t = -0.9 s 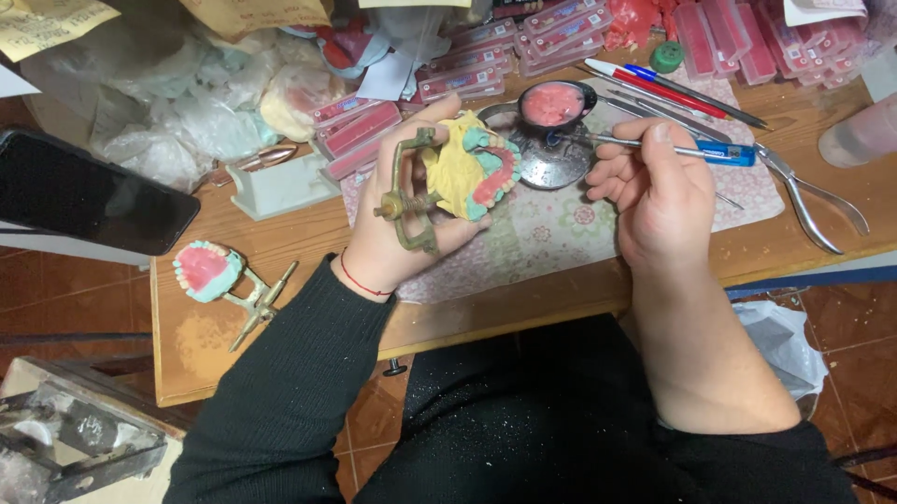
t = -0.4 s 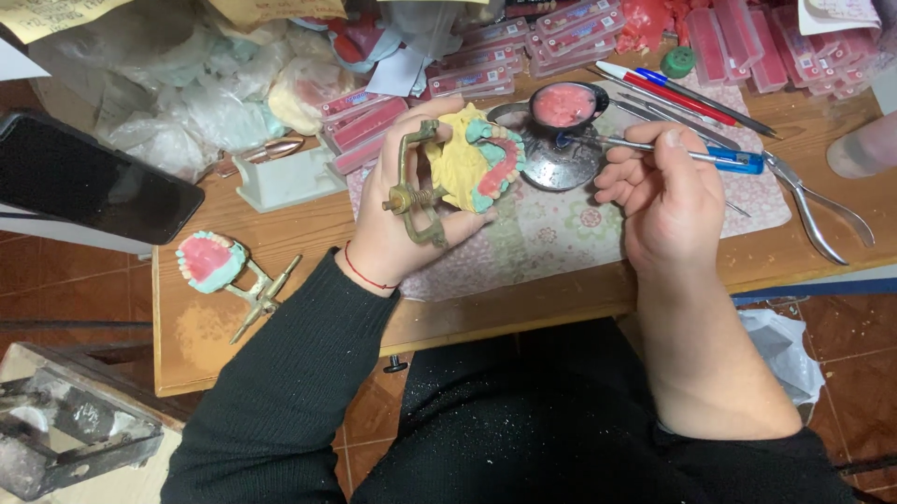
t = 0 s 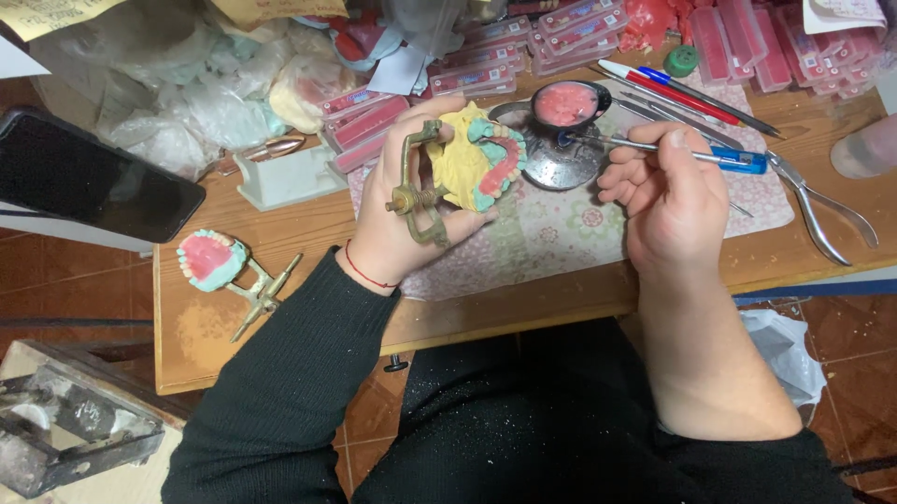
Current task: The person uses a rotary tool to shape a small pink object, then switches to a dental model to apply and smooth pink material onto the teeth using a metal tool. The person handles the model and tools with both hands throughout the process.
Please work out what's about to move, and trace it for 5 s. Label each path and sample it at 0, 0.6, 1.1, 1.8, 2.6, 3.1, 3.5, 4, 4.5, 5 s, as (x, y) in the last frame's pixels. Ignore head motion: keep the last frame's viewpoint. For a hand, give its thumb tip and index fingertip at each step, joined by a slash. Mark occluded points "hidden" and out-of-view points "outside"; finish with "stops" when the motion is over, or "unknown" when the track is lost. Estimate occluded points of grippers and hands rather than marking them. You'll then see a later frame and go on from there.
left hand: (498, 217)/(444, 131) (498, 216)/(447, 132) (497, 218)/(443, 136) (496, 221)/(449, 133) (497, 223)/(447, 144) stops
right hand: (679, 132)/(643, 135) (679, 133)/(642, 135) (677, 133)/(638, 135) (680, 134)/(637, 133) (682, 135)/(638, 136) (682, 138)/(639, 136) (704, 131)/(663, 136) (678, 132)/(649, 128) stops

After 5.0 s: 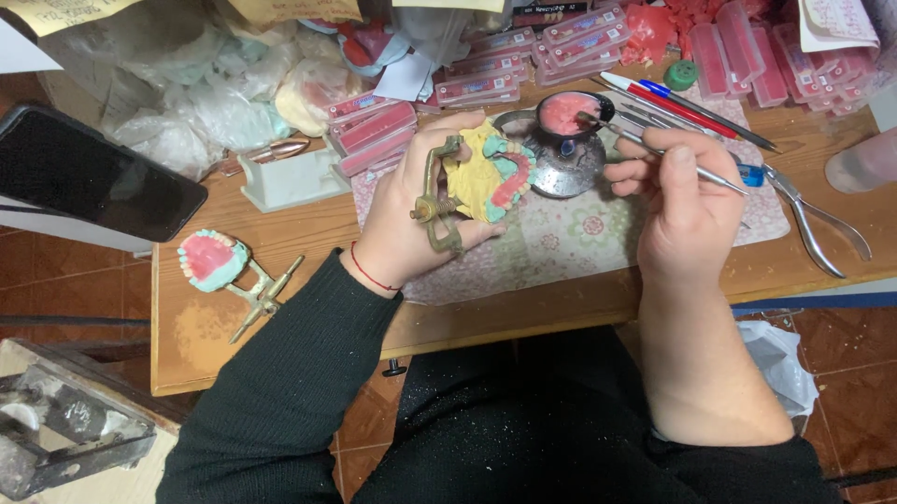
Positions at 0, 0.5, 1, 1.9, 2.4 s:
right hand: (683, 148)/(655, 139) (680, 149)/(652, 145) (672, 146)/(647, 148) (619, 222)/(598, 211) (612, 228)/(593, 218)

